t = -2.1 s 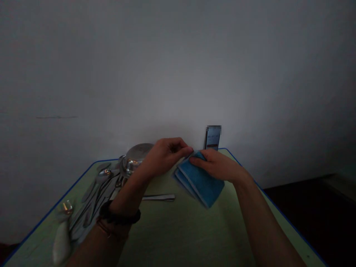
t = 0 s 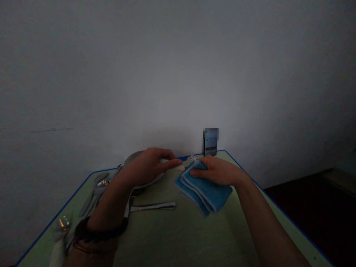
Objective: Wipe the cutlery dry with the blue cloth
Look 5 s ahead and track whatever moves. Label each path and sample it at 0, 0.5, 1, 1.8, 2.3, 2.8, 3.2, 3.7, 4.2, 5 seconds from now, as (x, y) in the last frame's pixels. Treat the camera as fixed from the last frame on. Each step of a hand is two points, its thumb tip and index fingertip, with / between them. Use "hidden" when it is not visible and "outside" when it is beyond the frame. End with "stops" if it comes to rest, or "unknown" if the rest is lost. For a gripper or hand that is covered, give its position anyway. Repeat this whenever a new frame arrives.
blue cloth: (203, 188) (204, 187) (204, 186) (204, 186) (205, 186) (205, 186) (206, 186) (210, 181) (207, 181) (204, 185)
white-handled fork: (179, 167) (177, 164) (176, 163) (177, 162) (176, 162) (177, 163) (176, 162) (185, 167) (184, 168) (183, 174)
left hand: (181, 161)/(176, 167) (182, 163)/(175, 170) (184, 163)/(176, 169) (185, 165)/(177, 169) (185, 164)/(177, 168) (186, 164)/(178, 168) (186, 164)/(178, 168) (184, 170)/(183, 172) (184, 169)/(181, 176) (182, 175)/(176, 187)
right hand: (191, 174)/(192, 177) (189, 174)/(192, 176) (190, 171)/(192, 175) (191, 172)/(192, 174) (191, 171)/(191, 174) (191, 172)/(192, 174) (191, 172)/(194, 176) (200, 170)/(196, 170) (194, 169)/(197, 172) (194, 174)/(197, 177)

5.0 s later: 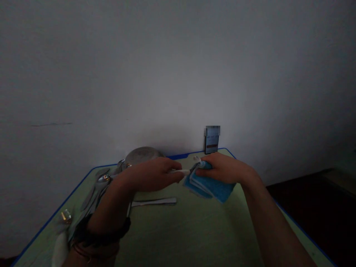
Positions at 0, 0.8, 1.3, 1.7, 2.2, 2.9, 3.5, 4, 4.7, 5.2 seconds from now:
blue cloth: (207, 183) (206, 167) (194, 147) (199, 157) (199, 160) (194, 148) (197, 151) (203, 166) (209, 185) (209, 185)
white-handled fork: (186, 172) (187, 165) (189, 156) (187, 156) (187, 158) (190, 158) (187, 158) (186, 164) (184, 171) (184, 171)
left hand: (186, 174)/(178, 184) (189, 167)/(182, 180) (196, 160)/(191, 173) (188, 157)/(176, 176) (192, 161)/(181, 179) (198, 163)/(192, 175) (189, 166)/(178, 181) (189, 168)/(177, 182) (186, 171)/(173, 184) (187, 171)/(174, 185)
right hand: (197, 173)/(200, 175) (199, 161)/(199, 159) (200, 138)/(197, 141) (201, 146)/(201, 156) (197, 148)/(198, 153) (201, 138)/(196, 145) (197, 144)/(197, 150) (197, 155)/(198, 162) (196, 175)/(196, 174) (196, 175)/(196, 173)

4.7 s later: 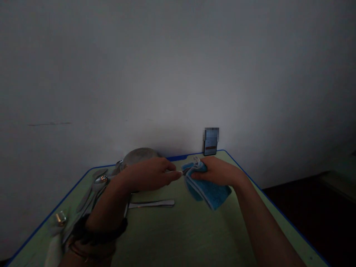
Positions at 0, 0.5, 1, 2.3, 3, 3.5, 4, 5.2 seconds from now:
blue cloth: (206, 187) (206, 187) (207, 187) (205, 182) (205, 182) (205, 182) (205, 183) (203, 175)
left hand: (183, 173)/(170, 186) (184, 172)/(171, 186) (183, 172)/(171, 186) (184, 171)/(172, 184) (184, 171)/(171, 183) (185, 171)/(172, 184) (184, 171)/(172, 184) (185, 167)/(175, 180)
right hand: (193, 176)/(193, 175) (193, 177)/(193, 175) (192, 175)/(194, 175) (192, 172)/(192, 170) (192, 172)/(193, 171) (192, 171)/(193, 171) (192, 171)/(192, 170) (194, 164)/(197, 166)

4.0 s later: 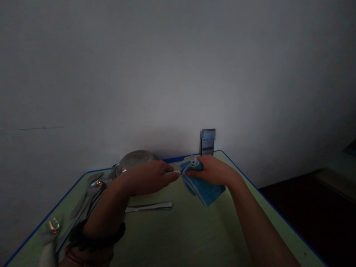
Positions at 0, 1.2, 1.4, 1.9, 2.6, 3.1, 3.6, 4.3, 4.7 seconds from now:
blue cloth: (202, 184) (200, 177) stops
right hand: (189, 173)/(189, 172) (191, 166)/(193, 168) stops

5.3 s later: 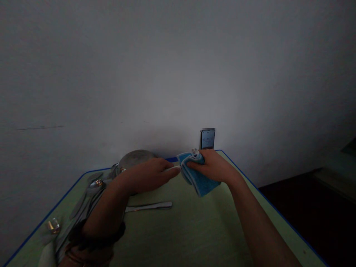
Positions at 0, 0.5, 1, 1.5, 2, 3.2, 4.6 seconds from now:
blue cloth: (199, 175) (198, 175) (198, 175) (197, 174) (198, 174) (200, 184) (190, 172)
white-handled fork: (178, 167) (178, 167) (178, 167) (178, 167) (178, 167) (172, 170) (166, 161)
left hand: (182, 168)/(171, 182) (183, 168)/(172, 183) (182, 168)/(172, 183) (182, 168)/(171, 184) (182, 168)/(172, 182) (182, 170)/(166, 187) (177, 162)/(165, 176)
right hand: (189, 163)/(195, 167) (189, 164)/(194, 167) (189, 164)/(194, 167) (190, 162)/(194, 167) (189, 163)/(193, 167) (187, 174)/(195, 175) (183, 155)/(189, 165)

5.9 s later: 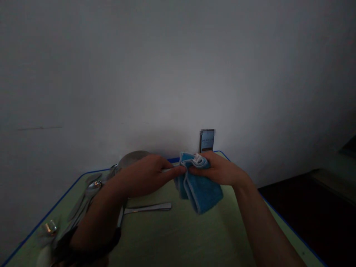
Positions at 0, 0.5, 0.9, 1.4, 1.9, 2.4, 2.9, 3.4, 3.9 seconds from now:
blue cloth: (199, 185) (196, 177) (193, 157) (199, 173) (180, 194) (191, 184) (198, 180) stops
white-handled fork: (171, 169) (176, 161) (178, 169) (180, 190) (186, 170) (184, 201) (193, 192) (194, 192) (194, 195)
left hand: (182, 171)/(165, 187) (181, 167)/(168, 184) (174, 164)/(177, 167) (167, 192)/(167, 194) (175, 205)/(173, 198) (180, 204)/(182, 205) (174, 196)/(177, 196) (187, 210)/(186, 213) (187, 213)/(186, 215)
right hand: (190, 173)/(194, 176) (188, 161)/(195, 168) (198, 147)/(195, 145) (211, 163)/(201, 162) (183, 180)/(179, 182) (197, 173)/(190, 180) (205, 169)/(199, 171) stops

